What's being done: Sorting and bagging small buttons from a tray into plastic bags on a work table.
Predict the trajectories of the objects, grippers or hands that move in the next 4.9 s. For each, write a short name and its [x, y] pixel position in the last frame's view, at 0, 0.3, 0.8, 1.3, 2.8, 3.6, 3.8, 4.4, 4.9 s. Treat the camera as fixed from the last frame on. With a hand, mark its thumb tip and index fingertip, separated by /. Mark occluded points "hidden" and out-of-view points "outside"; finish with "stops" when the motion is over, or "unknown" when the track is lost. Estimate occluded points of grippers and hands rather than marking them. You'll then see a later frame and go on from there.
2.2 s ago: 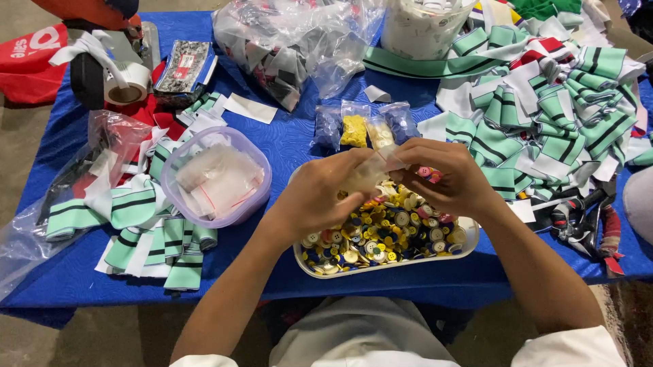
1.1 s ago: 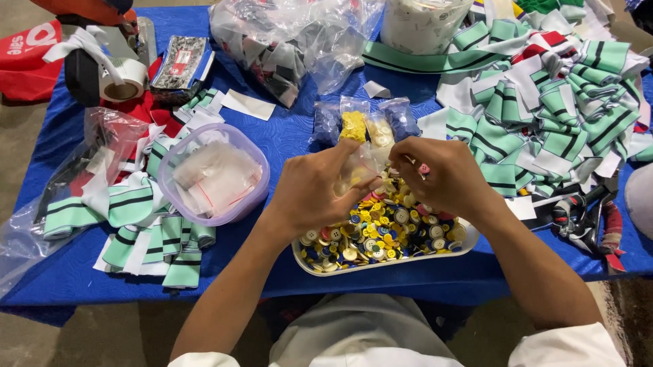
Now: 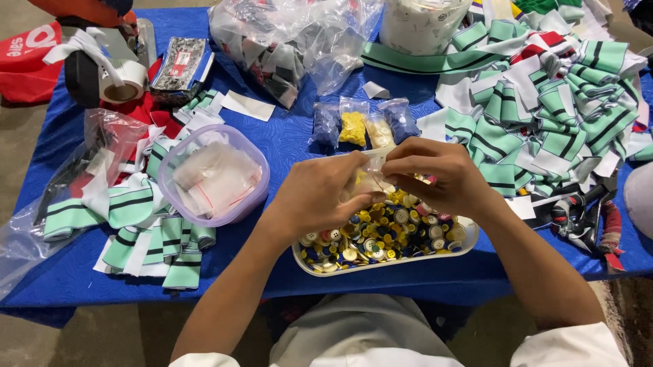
small clear zip bag of cream buttons: [367, 173] [365, 167] [361, 169] [362, 167] [366, 170] [365, 169] [364, 168] [356, 163] [356, 164]
left hand: [374, 198]/[370, 161] [376, 189]/[363, 155] [372, 189]/[367, 143] [373, 189]/[364, 142] [368, 191]/[364, 151] [364, 194]/[365, 151] [364, 189]/[362, 149] [364, 177]/[356, 146] [366, 176]/[358, 146]
right hand: [391, 174]/[375, 170] [402, 157]/[387, 152] [393, 203]/[371, 185] [398, 172]/[374, 169] [400, 169]/[387, 151] [401, 172]/[374, 154] [406, 170]/[376, 150] [383, 188]/[376, 184] [390, 207]/[384, 201]

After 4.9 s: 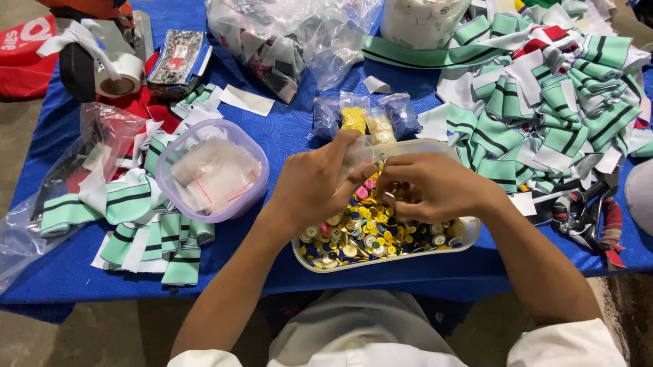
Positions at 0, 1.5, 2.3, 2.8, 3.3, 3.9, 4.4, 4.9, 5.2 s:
small clear zip bag of cream buttons: [357, 159] [358, 163] [362, 164] [364, 170] [363, 172] [365, 168] [362, 143] [353, 157] [361, 162]
left hand: [367, 172]/[359, 142] [379, 182]/[363, 141] [375, 184]/[364, 146] [372, 187]/[365, 156] [372, 191]/[365, 161] [365, 192]/[381, 144] [369, 173]/[366, 137] [364, 179]/[360, 159] [376, 184]/[369, 152]
right hand: [391, 203]/[385, 197] [388, 192]/[379, 193] [384, 191]/[382, 178] [391, 167]/[385, 161] [391, 164]/[380, 154] [390, 168]/[382, 160] [424, 151]/[406, 133] [424, 175]/[411, 166] [404, 177]/[401, 172]

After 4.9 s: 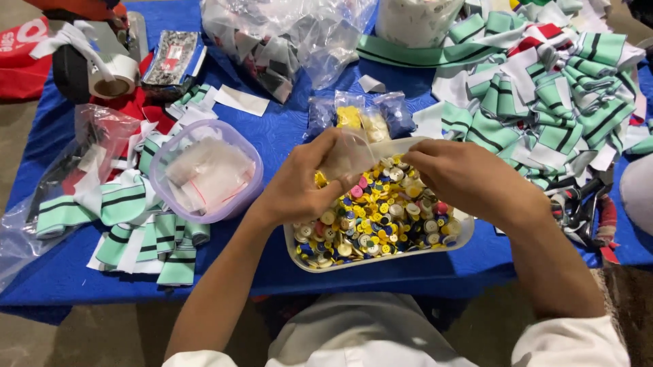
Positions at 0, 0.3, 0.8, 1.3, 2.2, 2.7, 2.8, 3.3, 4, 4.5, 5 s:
small clear zip bag of cream buttons: [347, 156] [355, 161] [355, 158] [368, 167] [365, 162] [361, 162] [360, 165] [357, 156] [332, 138] [343, 152] [355, 165]
left hand: [358, 177]/[354, 157] [369, 182]/[363, 151] [366, 178]/[371, 138] [385, 187]/[377, 144] [367, 197]/[373, 144] [364, 185]/[375, 156] [363, 186]/[370, 161] [362, 181]/[363, 156] [364, 156]/[353, 123] [364, 168]/[364, 144] [371, 186]/[373, 152]
right hand: [419, 173]/[406, 164] [400, 175]/[396, 170] [395, 177]/[395, 169] [394, 159]/[379, 157] [389, 173]/[380, 152] [388, 159]/[376, 151] [389, 163]/[374, 155] [389, 159]/[375, 146] [345, 205]/[330, 206] [393, 165]/[375, 160] [376, 156]/[372, 147]

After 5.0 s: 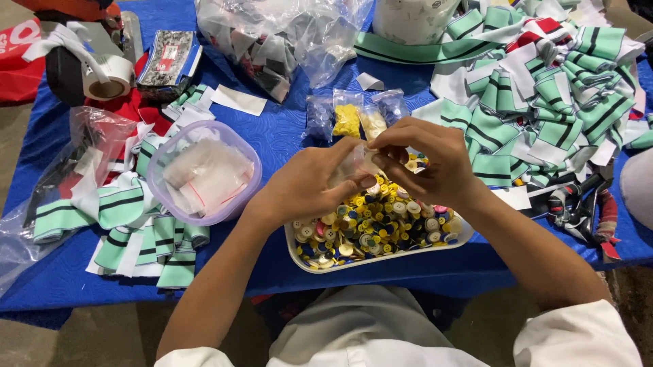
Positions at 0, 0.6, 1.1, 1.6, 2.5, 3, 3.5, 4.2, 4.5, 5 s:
small clear zip bag of cream buttons: [355, 165] [354, 155] [353, 159] [357, 155] [355, 160] [352, 158] [346, 152] [340, 152] [341, 154] [353, 169]
left hand: [371, 186]/[373, 151] [368, 173]/[357, 150] [369, 179]/[366, 145] [365, 179]/[369, 145] [363, 184]/[356, 166] [357, 181]/[362, 149] [365, 177]/[361, 140] [370, 173]/[369, 125] [365, 176]/[357, 137] [371, 191]/[371, 159]
right hand: [376, 155]/[371, 147] [376, 169]/[378, 133] [368, 162]/[372, 145] [377, 153]/[387, 149] [374, 168]/[367, 161] [375, 162]/[368, 160] [379, 159]/[368, 151] [365, 185]/[356, 184] [374, 178]/[365, 181] [378, 155]/[375, 153]

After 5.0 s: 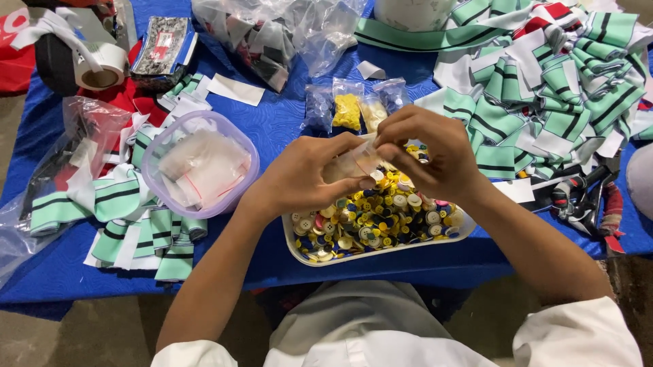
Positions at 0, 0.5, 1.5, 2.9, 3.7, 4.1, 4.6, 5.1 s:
small clear zip bag of cream buttons: [353, 161] [341, 148] [342, 144] [337, 143] [338, 143] [340, 145] [345, 150] [337, 142]
left hand: [372, 184]/[372, 150] [365, 165]/[360, 141] [364, 159]/[361, 135] [364, 157]/[358, 129] [364, 158]/[359, 131] [367, 161]/[362, 135] [370, 170]/[361, 142] [362, 157]/[361, 137]
right hand: [379, 146]/[376, 144] [370, 181]/[364, 176] [375, 162]/[359, 159] [364, 168]/[355, 166] [383, 196]/[363, 193] [382, 171]/[366, 172] [381, 144]/[375, 130] [391, 160]/[376, 152]

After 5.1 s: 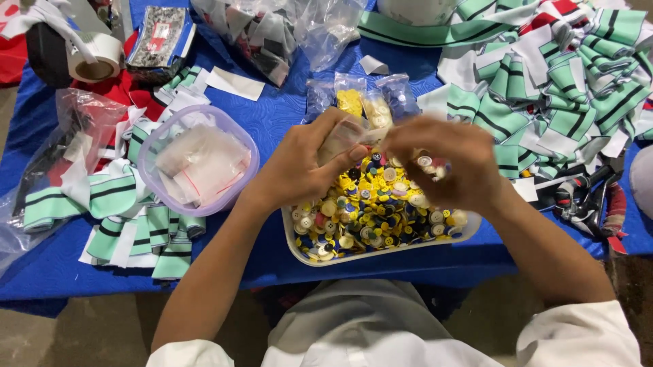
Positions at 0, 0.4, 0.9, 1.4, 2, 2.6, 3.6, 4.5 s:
small clear zip bag of cream buttons: [341, 140] [322, 120] [324, 125] [328, 121] [330, 129] [336, 138] [360, 152] [345, 125]
left hand: [366, 155]/[365, 134] [343, 131]/[342, 109] [345, 133]/[343, 117] [345, 132]/[346, 115] [354, 136]/[351, 119] [366, 154]/[361, 133] [365, 180]/[379, 127] [356, 156]/[355, 102]
right hand: [395, 158]/[381, 151] [315, 244]/[312, 220] [348, 223]/[337, 213] [400, 190]/[371, 187] [395, 176]/[374, 170] [388, 176]/[376, 173] [388, 164]/[375, 130] [395, 195]/[371, 183]

